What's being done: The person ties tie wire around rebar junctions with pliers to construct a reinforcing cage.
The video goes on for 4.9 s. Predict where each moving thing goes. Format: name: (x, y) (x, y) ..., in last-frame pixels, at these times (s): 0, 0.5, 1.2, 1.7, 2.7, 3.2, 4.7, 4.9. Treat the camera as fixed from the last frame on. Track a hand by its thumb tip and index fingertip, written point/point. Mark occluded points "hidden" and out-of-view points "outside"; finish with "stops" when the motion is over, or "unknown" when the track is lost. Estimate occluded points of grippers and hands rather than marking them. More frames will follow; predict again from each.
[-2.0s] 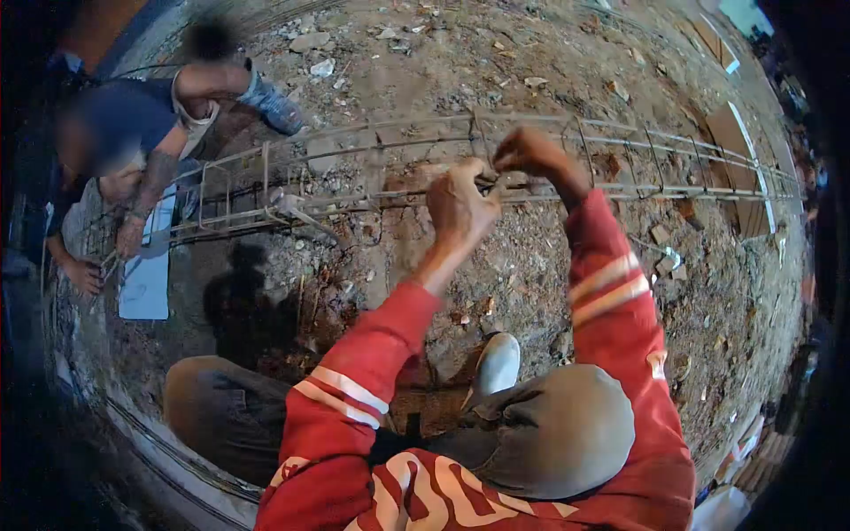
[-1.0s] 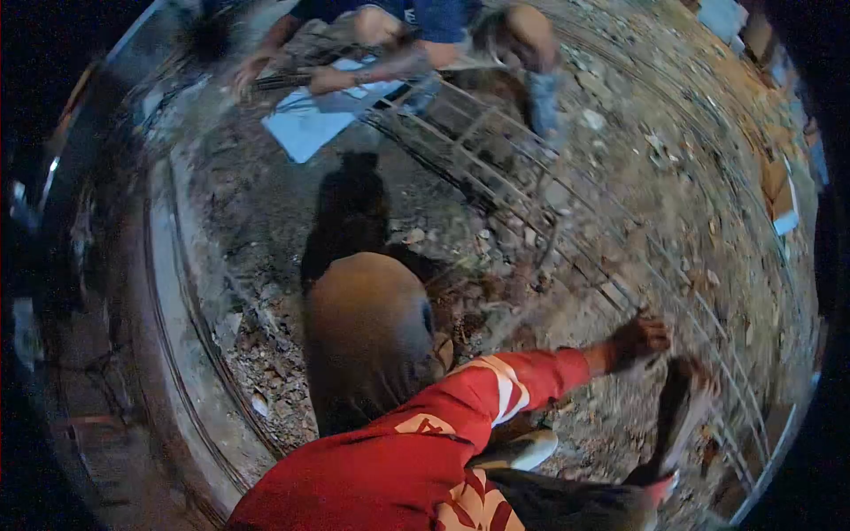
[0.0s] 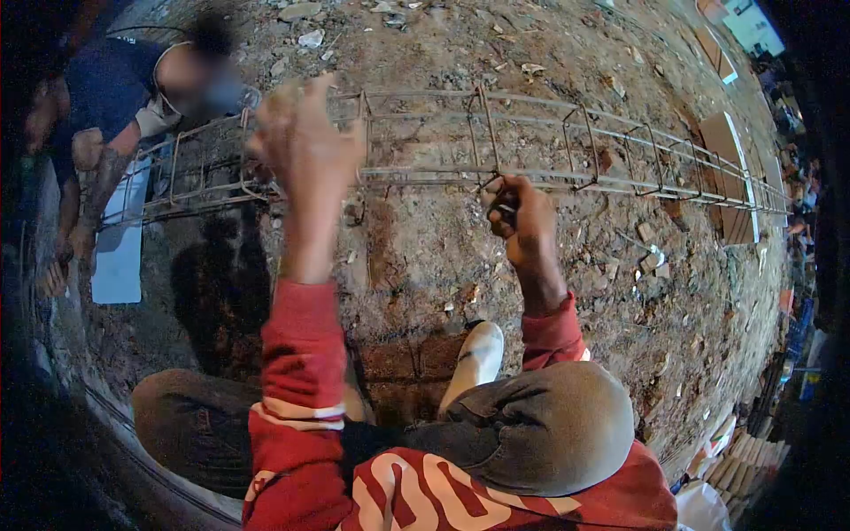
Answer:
long steel tying pliers: (287, 191) (290, 189) (592, 175) (559, 174) (519, 252) (529, 253) (552, 234) (543, 228)
short piece of tie wire: (494, 183) (490, 175) (490, 175) (496, 164) (488, 180) (489, 175) (502, 175) (500, 175)
left hand: (352, 128)/(329, 81) (260, 158)/(243, 148) (479, 206)/(457, 188) (489, 169)/(480, 106) (489, 177)/(481, 136) (488, 168)/(490, 140) (487, 199)/(480, 153) (496, 204)/(500, 185)
right hand: (510, 172)/(495, 188) (518, 165)/(517, 145) (606, 188)/(581, 166) (587, 189)/(558, 166) (504, 243)/(488, 237) (506, 269)/(496, 260) (551, 268)/(572, 249) (536, 262)/(537, 274)

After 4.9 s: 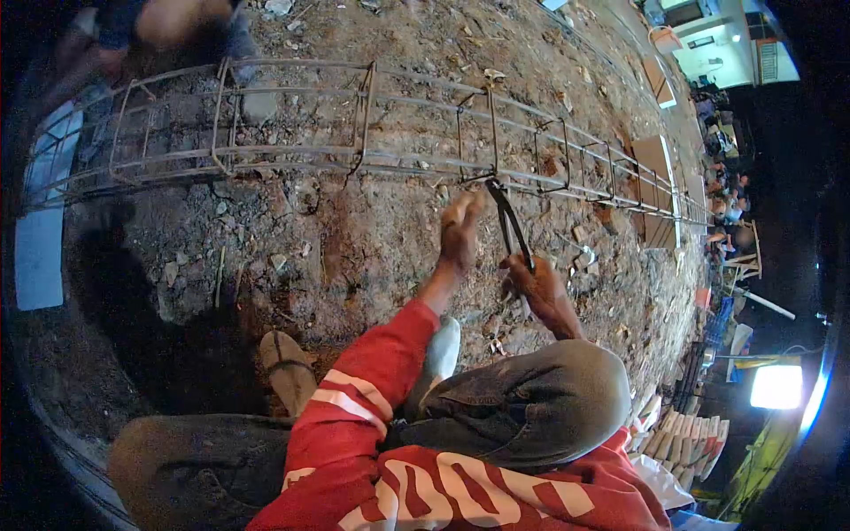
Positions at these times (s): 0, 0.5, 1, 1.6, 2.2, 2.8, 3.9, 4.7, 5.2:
long steel tying pliers: (513, 228) (512, 257) (491, 255) (604, 272) (516, 185) stops
short piece of tie wire: hidden hidden hidden hidden hidden outside (353, 163) (368, 166) (371, 147)
left hand: (479, 204)/(480, 185) (519, 180)/(528, 192) (517, 198)/(523, 206) (567, 236)/(548, 227) (498, 107)/(470, 131) outside (352, 137)/(343, 135) (374, 133)/(361, 128) (363, 159)/(361, 138)
right hand: (513, 260)/(509, 271) (496, 287)/(497, 282) (495, 279)/(478, 295) (581, 262)/(583, 249) (556, 185)/(576, 153) (466, 9)/(433, 29) (359, 185)/(350, 205) (366, 186)/(370, 192) (378, 139)/(380, 131)

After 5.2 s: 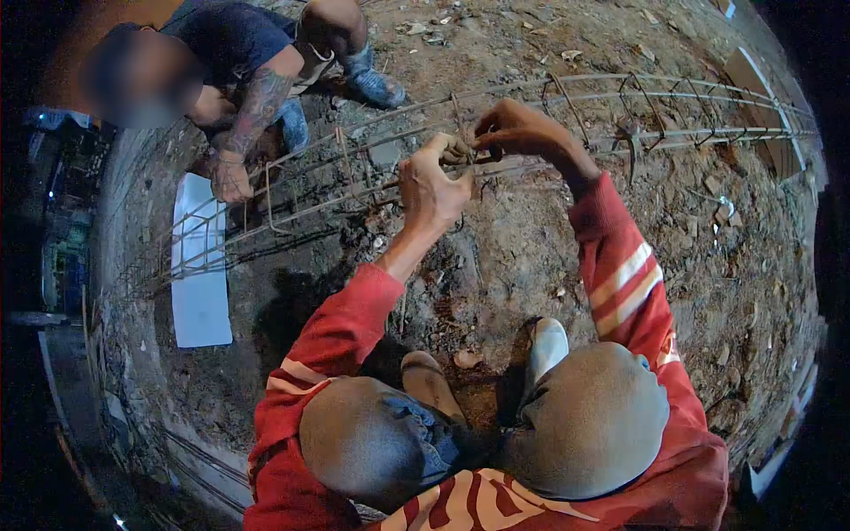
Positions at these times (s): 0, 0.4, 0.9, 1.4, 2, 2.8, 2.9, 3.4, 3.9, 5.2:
long steel tying pliers: (608, 146) (608, 146) (608, 146) (608, 146) (608, 146) (608, 146) (608, 146) (608, 146) (629, 153) (552, 204)
short piece of tie wire: (471, 157) (477, 171) (478, 169) (473, 171) (474, 172) (470, 166) (469, 165) (469, 174) stops
left hand: (469, 168)/(462, 153) (472, 164)/(460, 154) (466, 174)/(469, 166) (459, 194)/(465, 171) (470, 182)/(468, 178) (530, 367)/(575, 350) (440, 391)/(501, 369) (335, 369)/(394, 362) (488, 235)/(512, 239) (449, 147)/(427, 163)
right hand: (477, 149)/(480, 143) (494, 187)/(489, 166) (488, 177)/(492, 171) (477, 176)/(482, 171) (477, 176)/(480, 174) (481, 179)/(480, 179) (475, 170)/(472, 180) (563, 174)/(560, 168) (640, 134)/(645, 126) (534, 209)/(515, 191)

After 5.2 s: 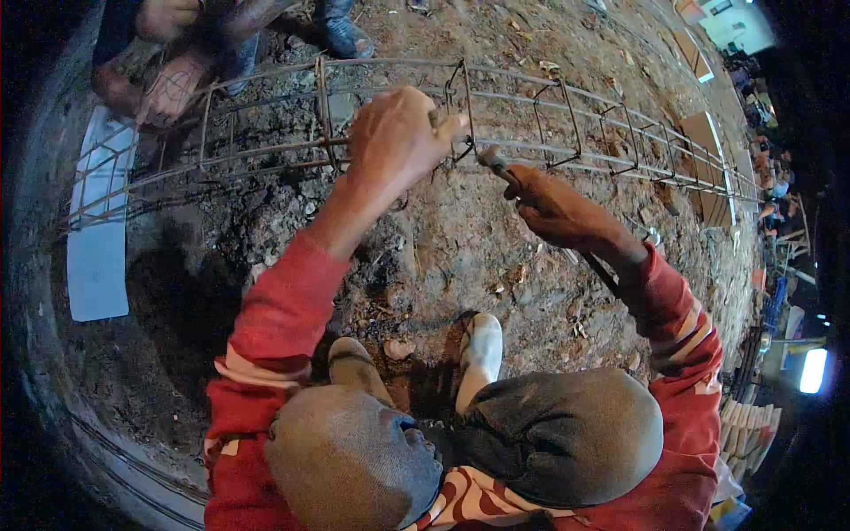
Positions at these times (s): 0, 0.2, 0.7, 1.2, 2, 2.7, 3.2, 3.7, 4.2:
long steel tying pliers: (545, 206) (537, 205) (526, 204) (513, 245) (508, 208) (490, 244) (497, 241) (514, 214) (505, 216)
left hand: (465, 119)/(425, 128) (474, 133)/(426, 138) (475, 131)/(438, 138) (470, 149)/(439, 151) (484, 111)/(472, 117) (476, 117)/(460, 132) (484, 113)/(469, 122) stops
right hand: (527, 207)/(507, 183) (522, 212)/(507, 194) (508, 212)/(503, 189) (456, 226)/(453, 237) (513, 229)/(508, 194) (487, 255)/(456, 240) (481, 260)/(473, 253) (532, 251)/(521, 209) (519, 256)/(519, 225)

